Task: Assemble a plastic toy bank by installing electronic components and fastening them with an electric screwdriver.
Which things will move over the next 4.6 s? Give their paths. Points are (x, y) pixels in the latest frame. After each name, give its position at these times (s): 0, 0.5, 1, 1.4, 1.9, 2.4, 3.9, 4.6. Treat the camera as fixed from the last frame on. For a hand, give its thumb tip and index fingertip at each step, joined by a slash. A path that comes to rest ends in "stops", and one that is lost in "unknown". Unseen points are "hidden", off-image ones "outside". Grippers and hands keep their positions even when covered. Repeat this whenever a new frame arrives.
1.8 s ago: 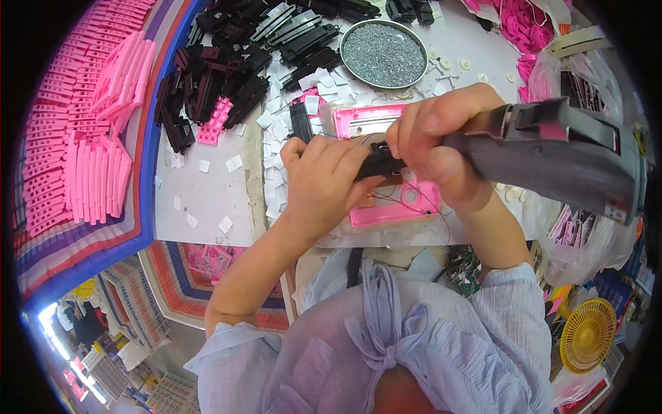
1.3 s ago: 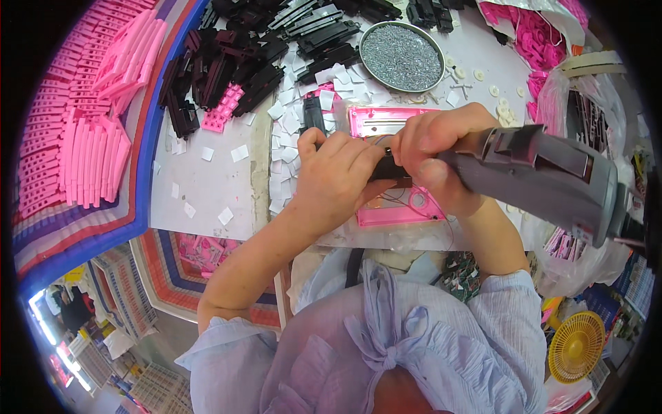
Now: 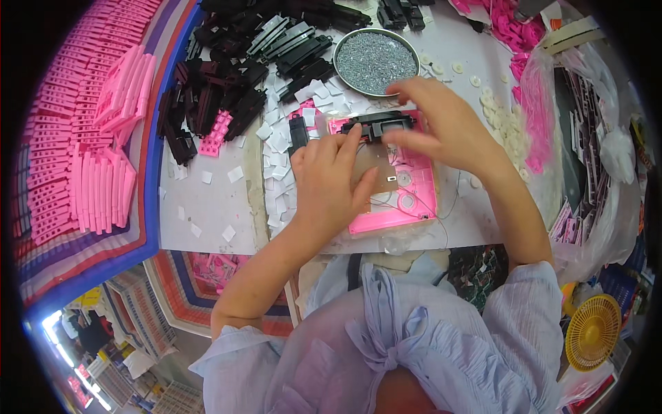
grey electric screwdriver: (533, 6) (533, 6) (469, 28) (531, 62) (564, 134) (492, 57) hidden hidden
black plastic roller housing: (378, 126) (374, 127) (393, 121) (393, 121) (393, 121) (394, 121) hidden hidden
left hand: (368, 172)/(359, 126) (361, 143)/(356, 118) (374, 58)/(372, 57) (394, 96)/(384, 92) (400, 160)/(396, 150) (388, 138)/(384, 124) (374, 186)/(383, 169) (330, 166)/(329, 145)
right hand: (400, 120)/(404, 102) (433, 162)/(428, 118) outside (490, 60)/(469, 24) (527, 150)/(499, 84) (414, 69)/(415, 58) (430, 187)/(399, 183) (419, 163)/(419, 155)

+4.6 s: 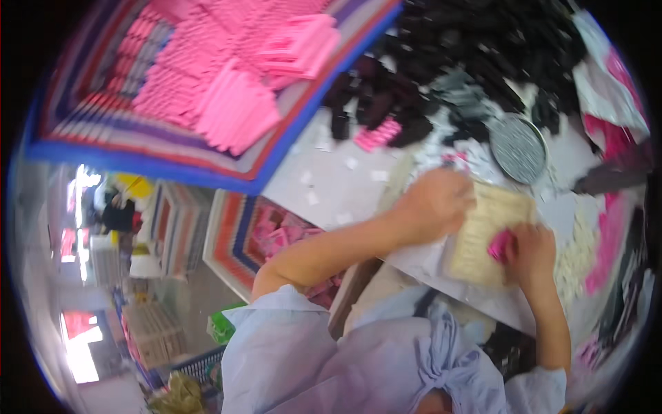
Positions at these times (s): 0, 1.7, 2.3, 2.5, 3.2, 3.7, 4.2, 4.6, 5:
pink toy bank door panel: hidden (472, 209) (519, 233) (495, 185) (490, 194) (490, 201) (483, 207) (468, 205) (485, 195)
Hello Kitty printed card: hidden (630, 272) (523, 243) (490, 199) (479, 202) (484, 211) (478, 219) (464, 223) (482, 208)
left hand: (454, 212)/(464, 197) (461, 213)/(457, 148) (506, 225)/(516, 196) (464, 192)/(466, 151) (464, 211)/(454, 153) (469, 227)/(455, 164) (462, 225)/(457, 172) (426, 147)/(444, 158) (447, 183)/(452, 197)
right hand: (512, 242)/(515, 236) (630, 285)/(635, 282) (579, 212)/(585, 182) (521, 233)/(527, 191) (480, 265)/(511, 199) (488, 273)/(517, 200) (483, 271)/(503, 204) (481, 287)/(488, 229) (498, 265)/(504, 225)

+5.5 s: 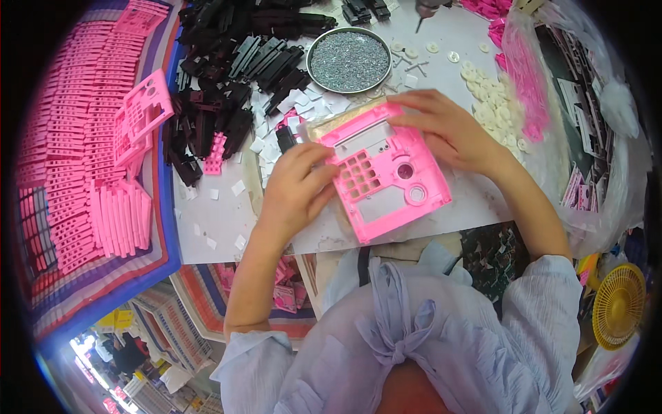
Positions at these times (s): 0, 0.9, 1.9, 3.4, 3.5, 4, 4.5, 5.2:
grey electric screwdriver: (429, 6) (429, 6) (429, 6) (429, 6) (433, 13) (473, 105) (461, 153) (434, 146)
pink toy bank door panel: (383, 171) (368, 164) stops
small white plastic disc: hidden hidden (451, 110) (390, 164) (390, 164) (390, 164) (390, 164) hidden
left hand: (325, 183)/(331, 166) (335, 221)/(348, 194) (364, 192)/(369, 173) (346, 66)/(337, 69) (351, 63)/(342, 65) (388, 174)/(386, 173) (393, 183)/(387, 176) (393, 185)/(394, 177)
right hand: (419, 142)/(392, 118) (404, 161)/(384, 121) (456, 106)/(457, 101) (420, 73)/(428, 49) outside (464, 133)/(422, 63) (432, 186)/(429, 137) (389, 170)/(396, 143)

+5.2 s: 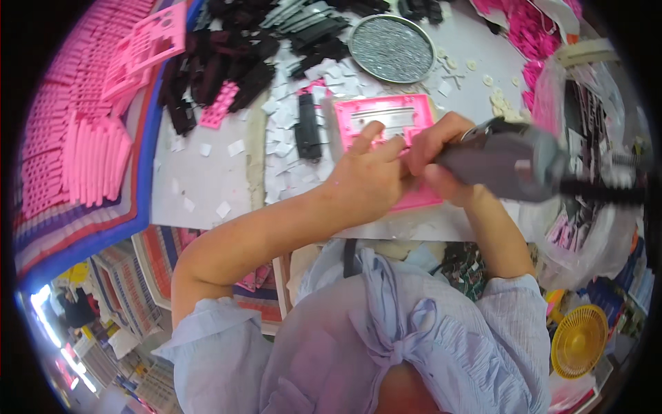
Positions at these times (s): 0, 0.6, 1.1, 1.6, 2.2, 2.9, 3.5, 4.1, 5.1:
grey electric screwdriver: (502, 164) (578, 85) (569, 22) stops
stack of wired green circuit boards: hidden hidden (470, 291) (453, 267) (455, 271) (452, 265) (455, 264) (452, 265) (453, 272)
left hand: (402, 183)/(404, 176) (166, 90)/(163, 90) (235, 73)/(238, 63) (279, 119)/(283, 109) (287, 157)/(284, 153) (279, 171)/(275, 167) (284, 177)/(282, 174) (304, 199)/(301, 194) (339, 215)/(339, 210)
right hand: (420, 169)/(430, 144) (519, 88)/(531, 60) (430, 299)/(430, 295) (464, 280)/(464, 284) (470, 285)/(467, 282) (459, 281)/(463, 283) (471, 280)/(468, 279) (467, 271)/(472, 276) (473, 283)/(475, 278)

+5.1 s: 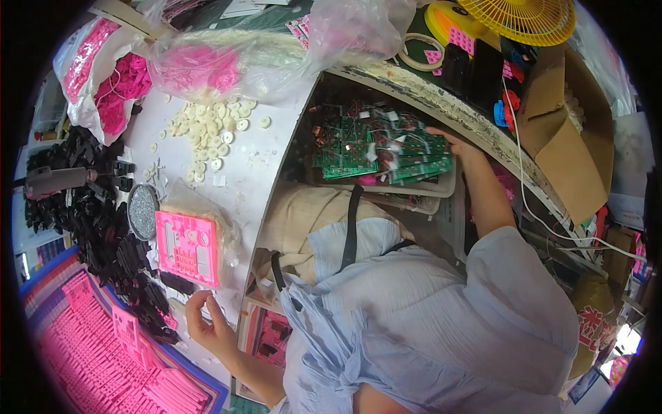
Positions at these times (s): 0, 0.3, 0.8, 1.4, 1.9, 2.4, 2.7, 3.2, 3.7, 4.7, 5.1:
stack of wired green circuit boards: (412, 148) (448, 169) (463, 181) (447, 189) (124, 286) (127, 334) (120, 316) (113, 285) (103, 266) (115, 271) (117, 265)
left hand: (209, 297)/(208, 295) (218, 290)/(217, 287) (240, 281)/(237, 278) (317, 266)/(317, 252) (181, 372)/(172, 358) (163, 374)/(146, 355) (137, 342)/(125, 328) (123, 307)/(113, 303) (110, 291)/(101, 293) (130, 298)/(143, 310) (124, 282)/(130, 297)
right hand: (428, 131)/(427, 124) (469, 155)/(471, 137) (483, 181)/(479, 174) (475, 182)/(454, 153) (138, 306)/(114, 275) (138, 348)/(120, 327) (127, 337)/(111, 322) (120, 298)/(108, 286) (106, 287)/(100, 277) (126, 283)/(132, 273) (130, 267)/(116, 266)

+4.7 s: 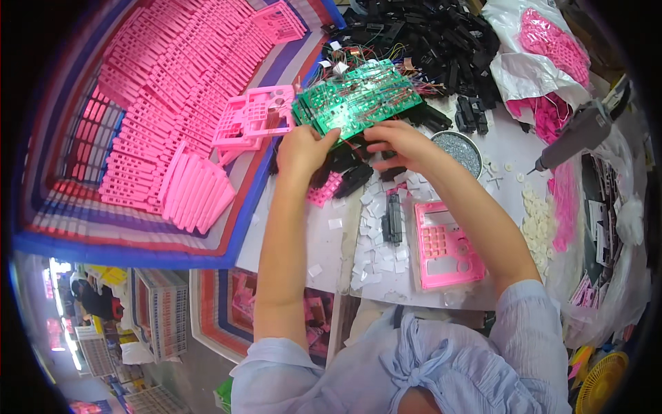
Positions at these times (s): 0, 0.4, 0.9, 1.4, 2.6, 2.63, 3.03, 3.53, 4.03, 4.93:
single wired circuit board: (346, 122) (351, 122) (329, 137) (421, 233) (428, 258) (428, 258) (427, 258) (427, 325) (408, 313) (382, 300)
pink button keypad: (326, 187) (326, 187) (326, 187) (326, 187) (326, 187) (326, 187) (326, 187) (326, 187) (326, 187) (317, 171)
left hand: (335, 130)/(314, 144) (345, 114)/(321, 119) (325, 118)/(312, 127) (380, 237)/(387, 218) (416, 271)/(421, 242) (416, 271)/(420, 242) (419, 268)/(433, 249) (414, 324)/(430, 320) (394, 319)/(406, 307) (379, 309)/(376, 297)
right hand: (366, 131)/(366, 130) (376, 130)/(370, 106) (384, 140)/(377, 121) (441, 240)/(431, 217) (467, 238)/(447, 234) (468, 236)/(450, 235) (450, 271)/(442, 268) (537, 293)/(538, 279) (405, 204)/(400, 197) (326, 168)/(321, 162)

